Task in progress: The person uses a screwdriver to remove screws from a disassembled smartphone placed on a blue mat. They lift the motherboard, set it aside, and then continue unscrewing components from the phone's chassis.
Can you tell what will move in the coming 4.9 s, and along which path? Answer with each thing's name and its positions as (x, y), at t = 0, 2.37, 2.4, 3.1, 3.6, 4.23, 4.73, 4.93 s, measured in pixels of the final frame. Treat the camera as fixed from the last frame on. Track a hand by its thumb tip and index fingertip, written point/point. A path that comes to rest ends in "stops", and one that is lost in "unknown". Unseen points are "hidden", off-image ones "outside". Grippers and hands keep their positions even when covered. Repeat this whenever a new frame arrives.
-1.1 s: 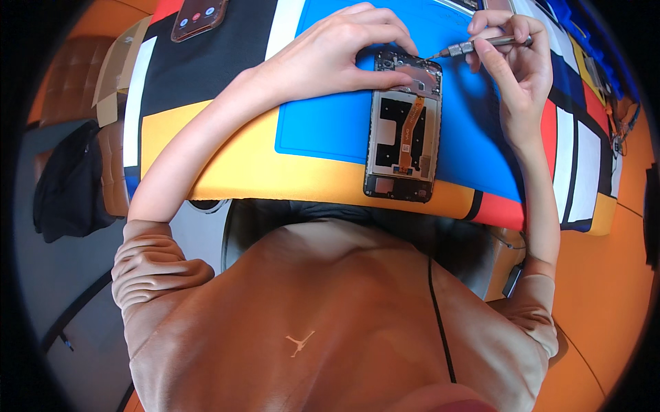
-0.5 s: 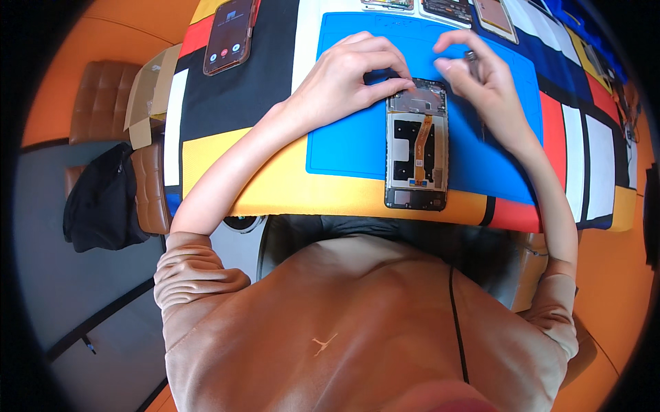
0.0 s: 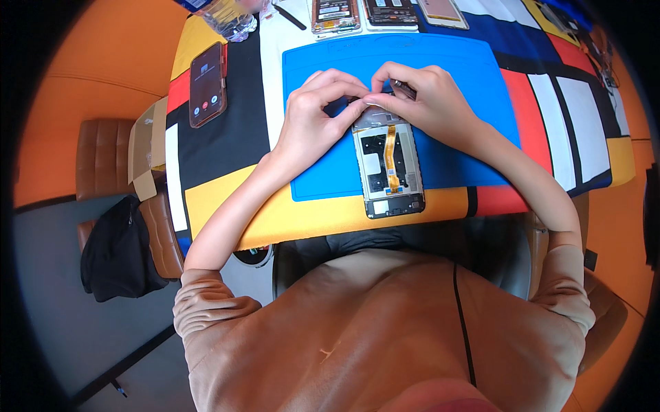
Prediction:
metal precision screwdriver: (403, 89) (413, 71) (413, 72) (416, 66) stops
disassembled smartphone with orange ribbon cable: (387, 157) (383, 138) stops
left hand: (365, 104)/(367, 93) (365, 113)/(360, 76) stops
right hand: (368, 102)/(377, 92) (412, 51)/(401, 33) (411, 51)/(401, 32) (397, 65)/(399, 49) (407, 67)/(412, 60) (413, 71)/(422, 62) (408, 69)/(420, 60) (407, 69)/(421, 58)

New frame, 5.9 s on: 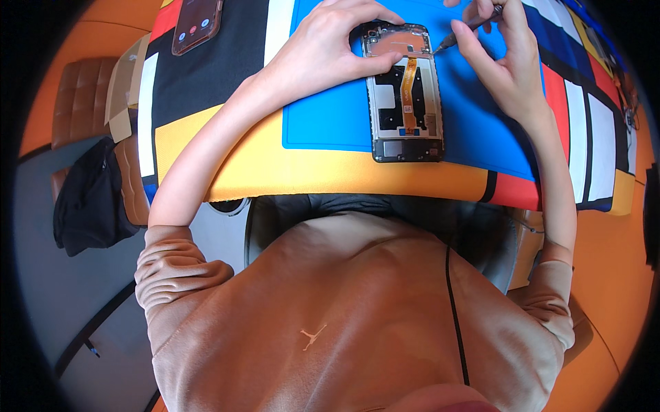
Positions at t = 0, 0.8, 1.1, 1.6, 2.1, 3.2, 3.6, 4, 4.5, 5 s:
metal precision screwdriver: (469, 28) (471, 26) (476, 22) (469, 15) (442, 42) (517, 5) outside (449, 1) (441, 3) outside
left hand: (389, 61)/(392, 25) (389, 60)/(390, 25) (391, 62)/(392, 27) (393, 55)/(393, 41) (397, 56)/(396, 44) (362, 46)/(370, 14) (385, 72)/(385, 28) (393, 69)/(392, 32) (390, 65)/(389, 33) (391, 68)/(397, 25)
right hand: (461, 30)/(481, 20) (471, 30)/(486, 16) (475, 19)/(499, 12) (468, 8)/(479, 2) (398, 49)/(409, 41) outside outside outside outside outside

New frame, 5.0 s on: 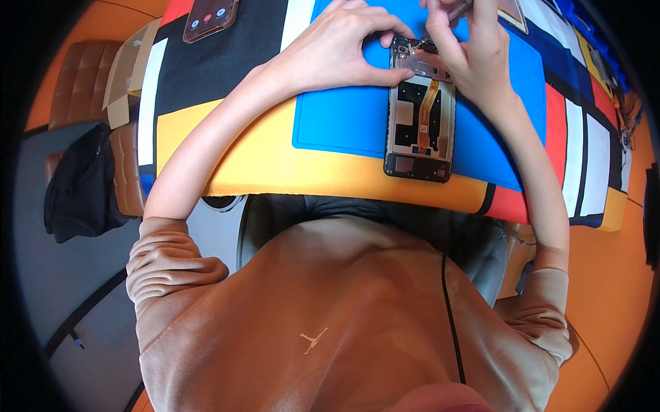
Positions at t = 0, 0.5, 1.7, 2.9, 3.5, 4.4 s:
metal precision screwdriver: (454, 13) (449, 21) (441, 23) (451, 16) (453, 17) (464, 5)
left hand: (404, 77)/(413, 35) (402, 68)/(412, 37) (393, 44)/(399, 34) (395, 48)/(394, 36) (395, 48)/(394, 36) (394, 41)/(389, 34)
right hand: (429, 10)/(441, 0) (430, 25)/(446, 7) (434, 19)/outside (446, 20)/(465, 6) (441, 19)/(459, 8) outside

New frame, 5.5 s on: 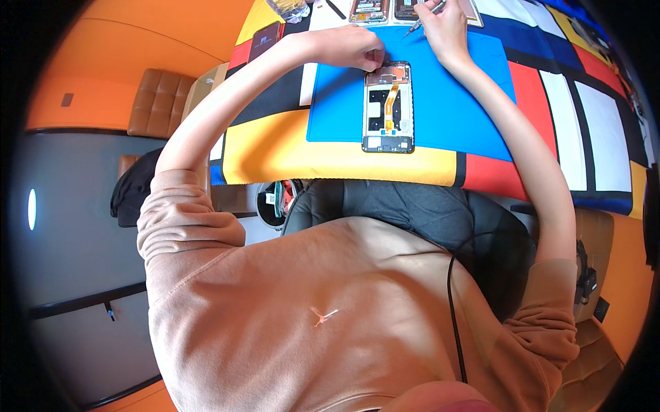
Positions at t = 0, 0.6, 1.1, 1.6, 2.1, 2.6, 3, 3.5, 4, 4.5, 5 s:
metal precision screwdriver: (425, 19) (425, 20) (439, 6) (485, 6) (451, 10) (418, 30) (382, 34) (380, 37) (378, 39) (371, 35) (372, 37)
left hand: (375, 66)/(373, 63) (375, 65)/(372, 59) (399, 29)/(393, 28) (453, 27)/(452, 25) (364, 32)/(364, 30) (335, 31)/(347, 45) (350, 35)/(357, 53) (372, 76)/(376, 69) (377, 71)/(381, 67) (374, 74)/(373, 67) (373, 75)/(374, 67)
right hand: (416, 9)/(431, 6) (418, 9)/(431, 6) outside (499, 4)/(509, 2) outside (416, 12)/outside (379, 20)/(374, 9) (376, 25)/(372, 15) (374, 29)/(370, 21) (368, 37)/(358, 21) (366, 38)/(360, 26)

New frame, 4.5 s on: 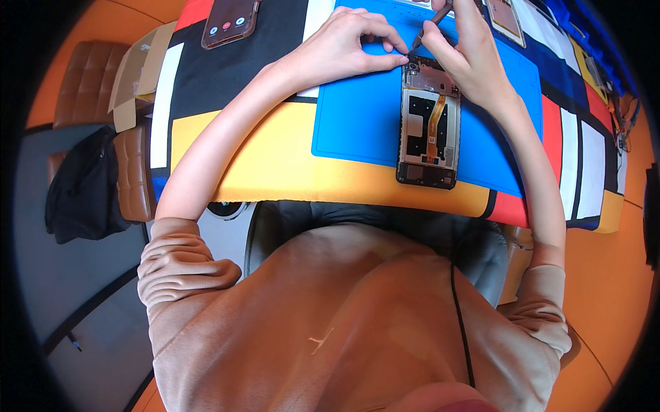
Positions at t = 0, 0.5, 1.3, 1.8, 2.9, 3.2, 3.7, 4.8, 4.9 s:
metal precision screwdriver: (431, 23) (429, 24) (427, 31) (433, 26) (433, 29) (448, 25) (437, 30) (513, 32) (511, 33)
left hand: (398, 64)/(394, 52) (396, 63)/(395, 51) (397, 63)/(393, 53) (396, 63)/(393, 53) (395, 61)/(396, 54) (395, 59)/(393, 50) (393, 51)/(392, 40) (385, 30)/(402, 30) (385, 30)/(402, 31)
right hand: (422, 21)/outside (417, 21)/(421, 5) (419, 25)/(423, 3) (420, 23)/outside (431, 19)/(440, 1) (447, 1)/outside (397, 38)/(412, 35) (499, 41)/(499, 40) (498, 39)/(498, 39)

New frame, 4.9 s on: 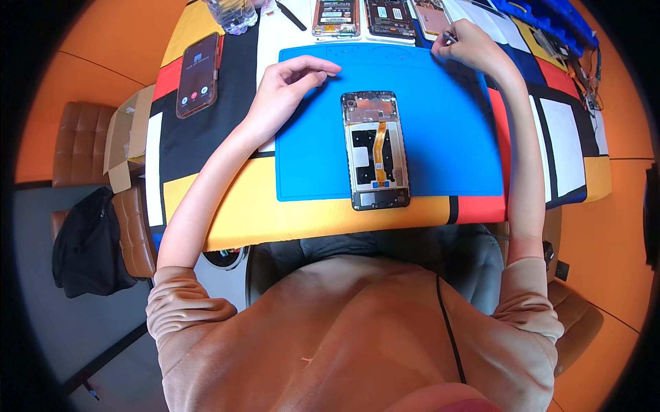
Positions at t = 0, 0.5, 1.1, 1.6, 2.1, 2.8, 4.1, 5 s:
metal precision screwdriver: (450, 37) (379, 49) (372, 63) stops
left hand: (324, 75)/(340, 70) (332, 83)/(344, 77) (338, 92)/(350, 86) (336, 94)/(351, 89) stops
right hand: (438, 48)/(439, 47) (381, 24)/(370, 19) (365, 48)/(360, 36) (362, 64)/(370, 55) (367, 65)/(368, 48) (364, 62)/(368, 47) (367, 62)/(371, 45) (371, 60)/(380, 44)

